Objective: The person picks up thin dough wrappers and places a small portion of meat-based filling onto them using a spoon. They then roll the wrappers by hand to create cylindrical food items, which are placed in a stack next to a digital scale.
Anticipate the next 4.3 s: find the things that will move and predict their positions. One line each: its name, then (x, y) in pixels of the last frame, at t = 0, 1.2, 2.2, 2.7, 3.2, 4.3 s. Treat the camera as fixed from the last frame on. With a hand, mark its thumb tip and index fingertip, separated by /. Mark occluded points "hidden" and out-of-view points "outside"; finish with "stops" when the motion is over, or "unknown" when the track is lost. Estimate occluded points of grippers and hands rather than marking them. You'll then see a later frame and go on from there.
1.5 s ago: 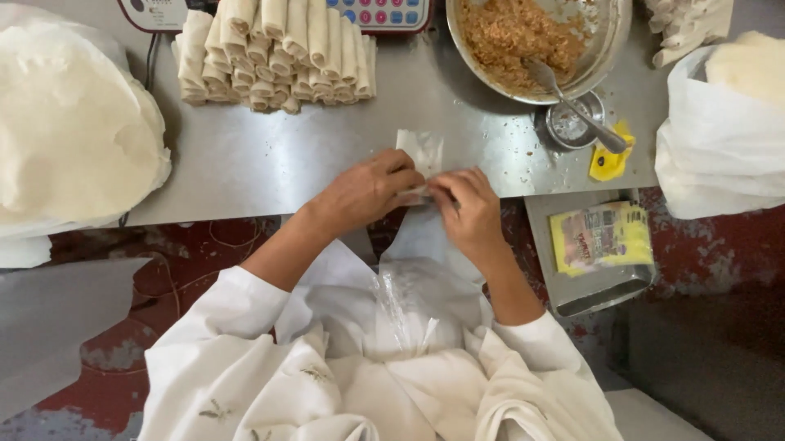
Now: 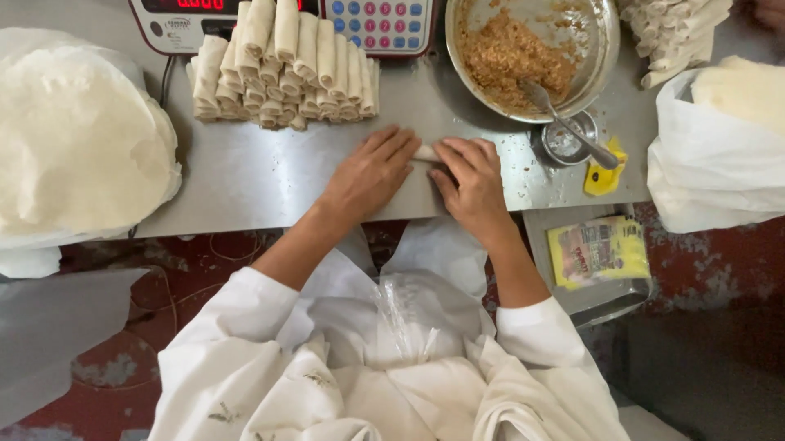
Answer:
rolled dough wrapper with filling: (424, 152) (193, 86) hidden hidden hidden hidden
thin dough wrapper: hidden hidden outside (50, 134) outside (357, 218)
left hand: (412, 164)/(417, 141) (168, 74)/(165, 60) outside outside outside (364, 193)/(360, 202)
right hand: (432, 166)/(435, 145) (411, 191)/(411, 181) (409, 192)/(409, 184) (409, 192)/(409, 184) (410, 190)/(410, 182) (405, 215)/(400, 155)

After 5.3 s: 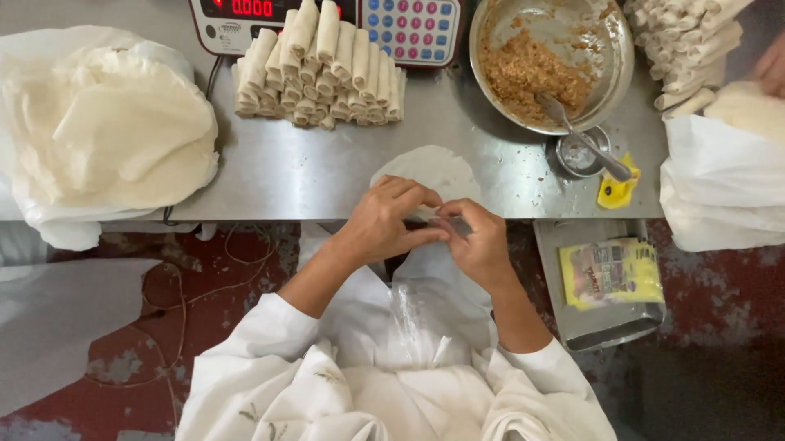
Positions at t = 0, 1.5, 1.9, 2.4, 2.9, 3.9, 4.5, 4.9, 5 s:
thin dough wrapper: (427, 186) (439, 159) (433, 164) (430, 170) (437, 172) stops
metal fork: (583, 138) (583, 138) (583, 138) (583, 138) (585, 129) (549, 127) (555, 161) (577, 133) (577, 133)
left hand: (443, 232)/(438, 206) (395, 178)/(406, 180) (414, 191)/(421, 184) (436, 258)/(468, 205) (430, 260)/(473, 208) (444, 245)/(464, 166) (434, 190)/(431, 184) (425, 188)/(421, 180) (425, 186)/(421, 182)
right hand: (430, 225)/(441, 214) (496, 194)/(487, 190) (547, 176)/(541, 162) (467, 180)/(474, 154) (592, 137)/(583, 124) (547, 139)/(537, 126) (554, 174)/(542, 167) (483, 181)/(488, 170) (451, 193)/(458, 188)

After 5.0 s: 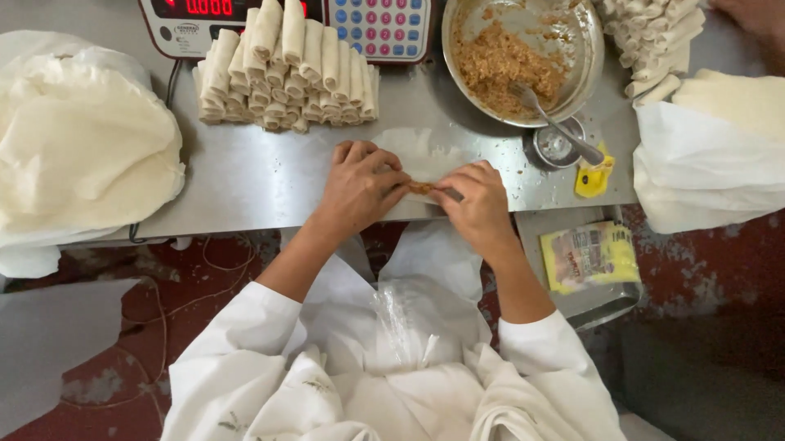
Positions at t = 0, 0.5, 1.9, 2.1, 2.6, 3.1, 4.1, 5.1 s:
thin dough wrapper: (420, 172) (412, 172) (419, 177) (414, 178) (417, 176) (420, 178) (425, 173) (423, 140)
left hand: (406, 184)/(401, 180) (379, 198)/(367, 176) (425, 196)/(411, 165) (419, 204)/(422, 182) (430, 211)/(434, 194) (419, 211)/(436, 182) (421, 186)/(413, 179) (414, 154)/(415, 131)
right hand: (432, 189)/(439, 184) (469, 188)/(478, 178) (424, 204)/(445, 164) (426, 208)/(441, 167) (477, 174)/(486, 132) (425, 205)/(433, 191) (421, 184)/(426, 172) (428, 154)/(432, 133)

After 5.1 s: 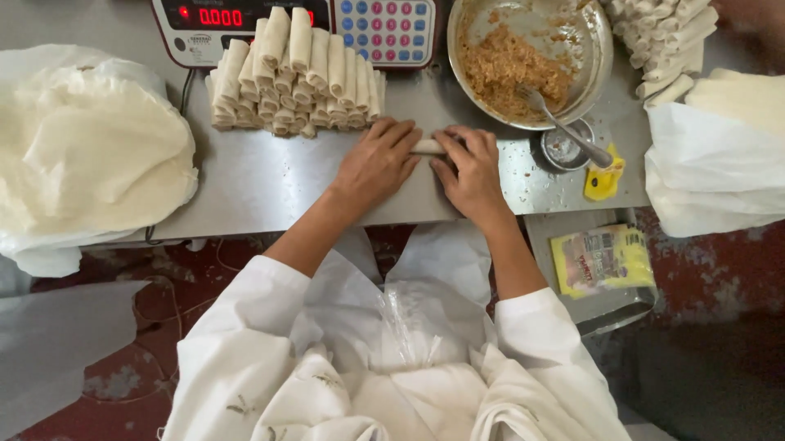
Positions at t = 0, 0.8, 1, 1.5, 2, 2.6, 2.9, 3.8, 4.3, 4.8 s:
thin dough wrapper: (427, 146) (272, 38) (265, 6) (274, 23) stops
thin dough wrapper: hidden hidden hidden hidden (82, 131) (400, 210) (417, 200) (402, 160) (350, 113) (428, 178)
left hand: (418, 159)/(419, 136) (323, 86)/(310, 65) (294, 20)/(270, 20) (372, 234)/(368, 185) (150, 145)/(134, 134) (367, 192)/(375, 169) (370, 212)/(382, 205) (365, 183)/(357, 151) (380, 160)/(375, 149) (390, 158)/(398, 152)
right hand: (432, 159)/(436, 139) (421, 183)/(422, 169) (417, 183)/(420, 170) (432, 161)/(437, 148) (430, 159)/(432, 148) (421, 188)/(419, 183) (458, 200)/(450, 204) (461, 172)/(468, 154) (478, 171)/(493, 140) (492, 173)/(490, 162)

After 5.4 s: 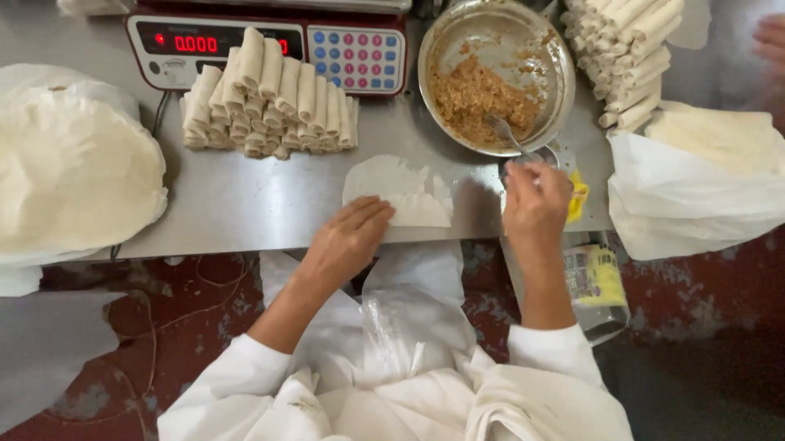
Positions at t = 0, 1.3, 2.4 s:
metal fork: (525, 153) (442, 217) (460, 227)
left hand: (386, 224)/(393, 213) (407, 225)/(405, 190) (412, 222)/(407, 199)
right hand: (504, 180)/(508, 168) (464, 221)/(452, 221) (480, 232)/(472, 228)

